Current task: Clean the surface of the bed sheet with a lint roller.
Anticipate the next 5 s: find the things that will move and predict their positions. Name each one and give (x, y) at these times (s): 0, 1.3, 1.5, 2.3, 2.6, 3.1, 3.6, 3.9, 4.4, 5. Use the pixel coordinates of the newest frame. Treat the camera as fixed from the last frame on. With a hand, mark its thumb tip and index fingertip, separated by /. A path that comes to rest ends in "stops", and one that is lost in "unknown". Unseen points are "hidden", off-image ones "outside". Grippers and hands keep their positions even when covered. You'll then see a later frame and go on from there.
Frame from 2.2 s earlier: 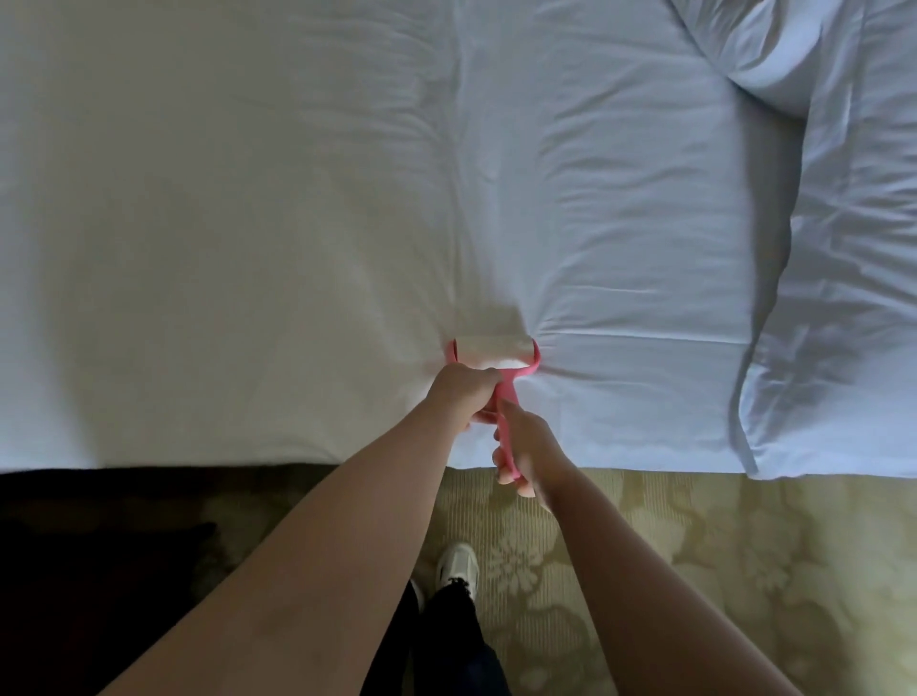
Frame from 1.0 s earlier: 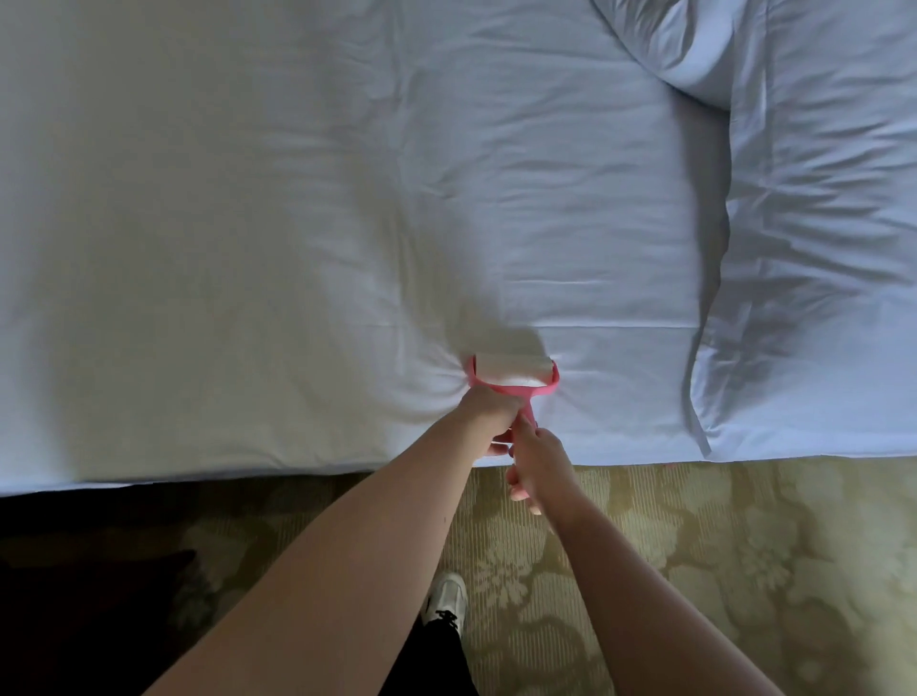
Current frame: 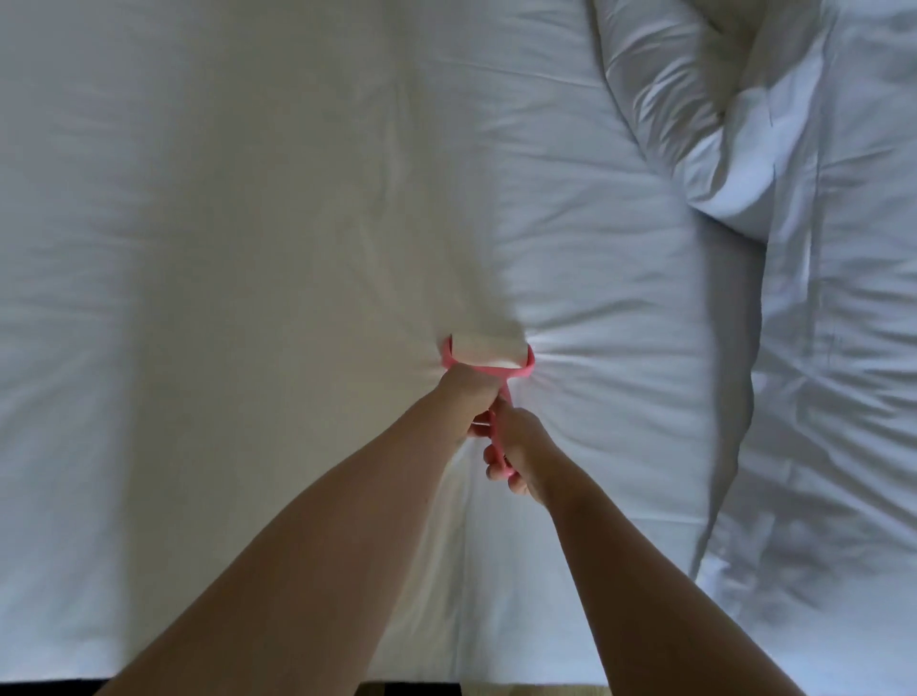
pink lint roller: (494, 375) (492, 122) (492, 87) (492, 72) (497, 129) (509, 242) (526, 346) (546, 435) (601, 611) (584, 594)
left hand: (506, 389)/(506, 401) (490, 133)/(496, 142) (492, 97)/(489, 112) (490, 85)/(493, 87) (497, 139)/(500, 144) (509, 255)/(516, 262) (527, 365)/(543, 371) (546, 449)/(564, 466) (618, 633)/(643, 674) (630, 576)/(623, 629)
right hand: (500, 387)/(466, 435) (494, 139)/(483, 162) (497, 109)/(485, 120) (489, 91)/(476, 113) (496, 140)/(479, 176) (511, 255)/(488, 288) (533, 352)/(513, 404) (553, 442)/(530, 491) (608, 620)/(590, 675) (607, 607)/(583, 667)

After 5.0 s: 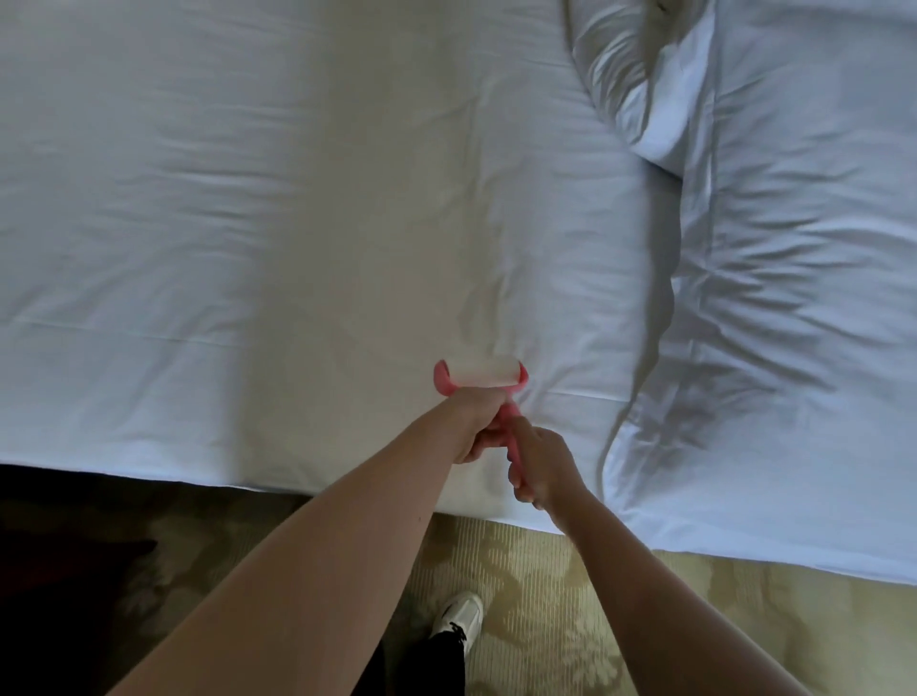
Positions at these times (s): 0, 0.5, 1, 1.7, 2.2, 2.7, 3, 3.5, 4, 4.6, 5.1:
pink lint roller: (491, 393) (344, 326) (312, 232) (300, 114) (297, 68) outside outside outside outside outside outside
left hand: (527, 381)/(516, 413) (355, 333)/(352, 343) (324, 236)/(315, 246) (299, 122)/(302, 132) (302, 75)/(306, 94) (250, 8)/(247, 13) (282, 36)/outside (284, 13)/outside outside outside (298, 6)/outside
right hand: (505, 398)/(492, 455) (342, 332)/(341, 381) (314, 236)/(312, 281) (301, 135)/(289, 154) (294, 78)/(288, 100) outside/(272, 10) outside/(273, 9) outside outside outside outside

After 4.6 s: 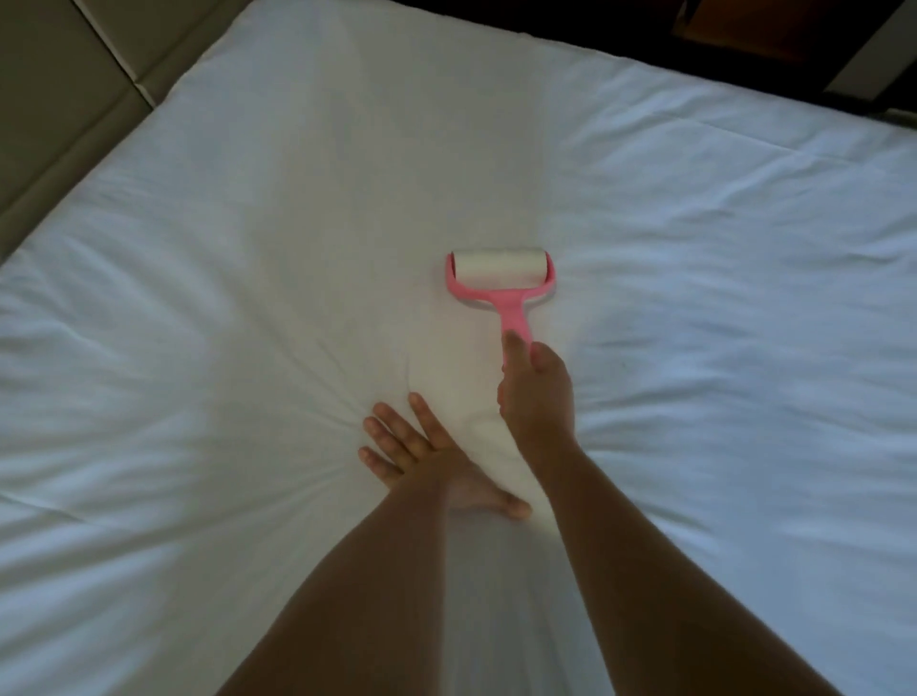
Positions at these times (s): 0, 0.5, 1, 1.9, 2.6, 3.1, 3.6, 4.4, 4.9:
pink lint roller: (506, 300) (604, 393) (632, 328) (620, 358) (724, 373) (702, 402) (597, 484) (588, 511) outside
left hand: (530, 504)/(402, 397) (512, 481)/(411, 395) (534, 509)/(402, 397) (538, 512)/(404, 397) (540, 519)/(404, 398) (541, 520)/(406, 399) (541, 517)/(408, 396) (531, 530)/(411, 400) outside
right hand: (509, 327)/(497, 369) (583, 426)/(544, 435) (624, 351)/(590, 375) (609, 378)/(574, 409) (716, 390)/(669, 421) (686, 418)/(636, 443) (597, 544)/(570, 557) (568, 561)/(545, 547) outside

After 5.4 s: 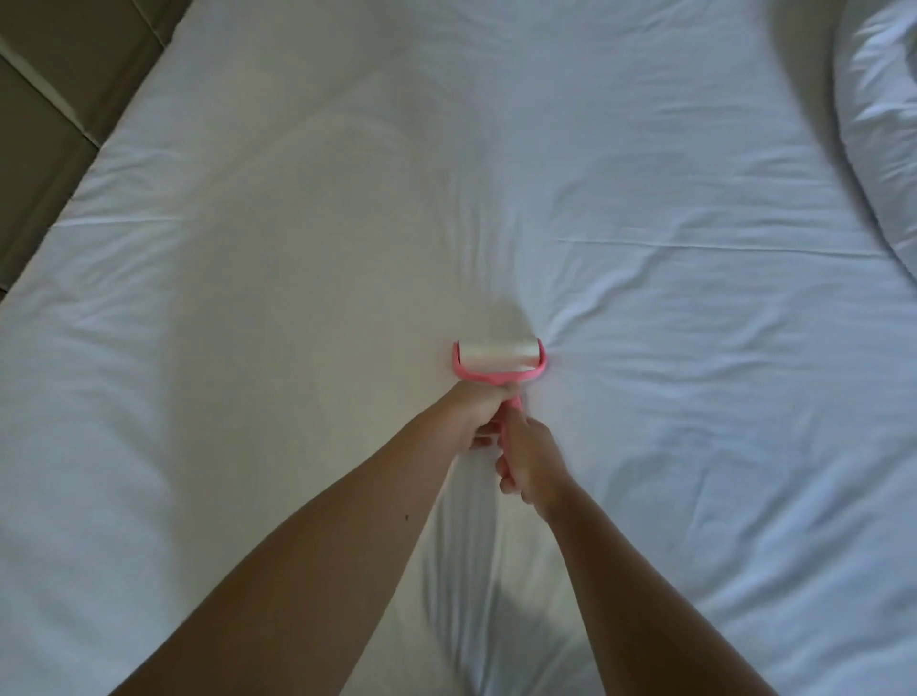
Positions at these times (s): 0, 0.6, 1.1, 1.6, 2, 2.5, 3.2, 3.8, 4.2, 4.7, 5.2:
pink lint roller: (503, 380) (547, 642) outside outside outside outside outside (339, 615) (339, 507) (380, 614) outside
left hand: (518, 393)/(520, 413) (560, 633)/(562, 675) outside outside outside outside outside (341, 616)/(357, 661) (351, 503)/(353, 551) (390, 611)/(395, 648) outside
right hand: (517, 391)/(485, 432) (558, 677)/outside outside outside outside outside outside (341, 667)/outside (343, 549)/(337, 585) (366, 668)/(361, 693) outside

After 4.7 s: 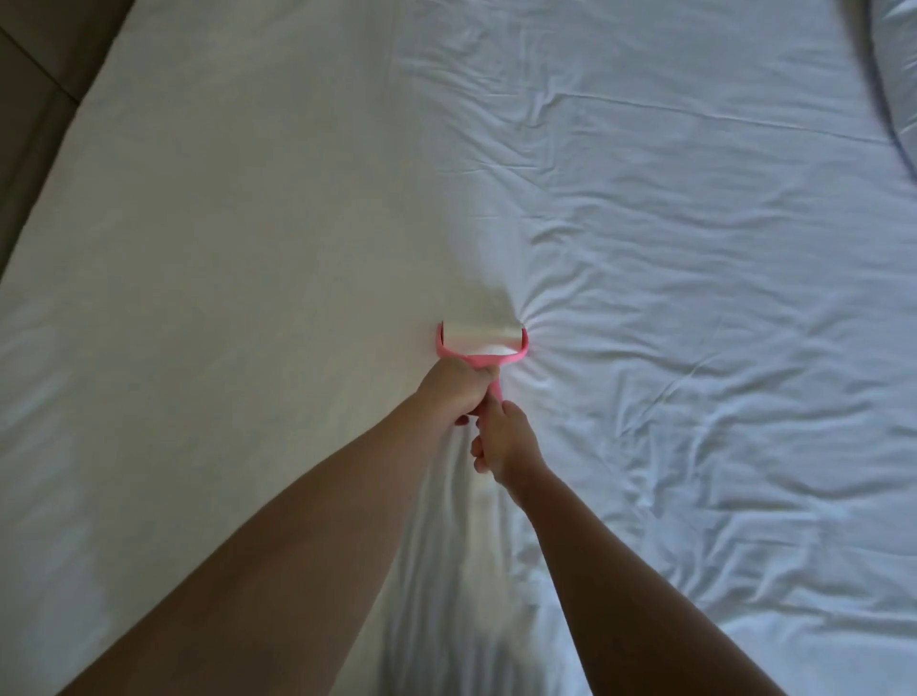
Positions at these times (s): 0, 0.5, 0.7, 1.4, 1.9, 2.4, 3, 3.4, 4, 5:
pink lint roller: (486, 362) (500, 482) (507, 542) outside outside hidden hidden hidden hidden outside
left hand: (495, 359)/(494, 391) (508, 482)/(512, 520) (516, 539)/(521, 582) outside outside unknown
right hand: (483, 389)/(467, 422) (507, 520)/(485, 535) (516, 582)/(493, 598) outside outside unknown

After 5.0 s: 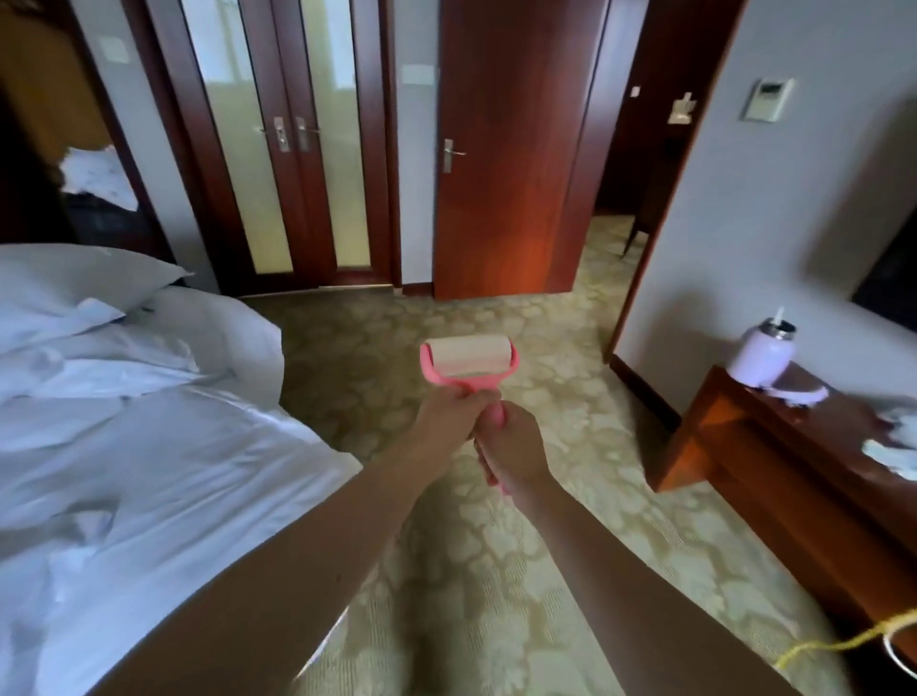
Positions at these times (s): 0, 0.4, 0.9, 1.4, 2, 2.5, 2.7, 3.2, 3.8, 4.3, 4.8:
pink lint roller: (476, 385) (439, 267) (355, 205) (275, 175) (165, 163) (44, 158) outside outside outside outside outside
left hand: (497, 402)/(496, 416) (448, 280)/(453, 286) (369, 211)/(370, 208) (282, 174)/(282, 181) (172, 163)/(177, 169) (57, 161)/(61, 161) (3, 167)/(5, 168) outside outside outside outside
right hand: (479, 406)/(470, 438) (442, 274)/(441, 292) (362, 216)/(365, 225) (280, 180)/(285, 191) (173, 165)/(182, 173) (55, 164)/(72, 167) (4, 172)/(19, 172) outside outside outside outside

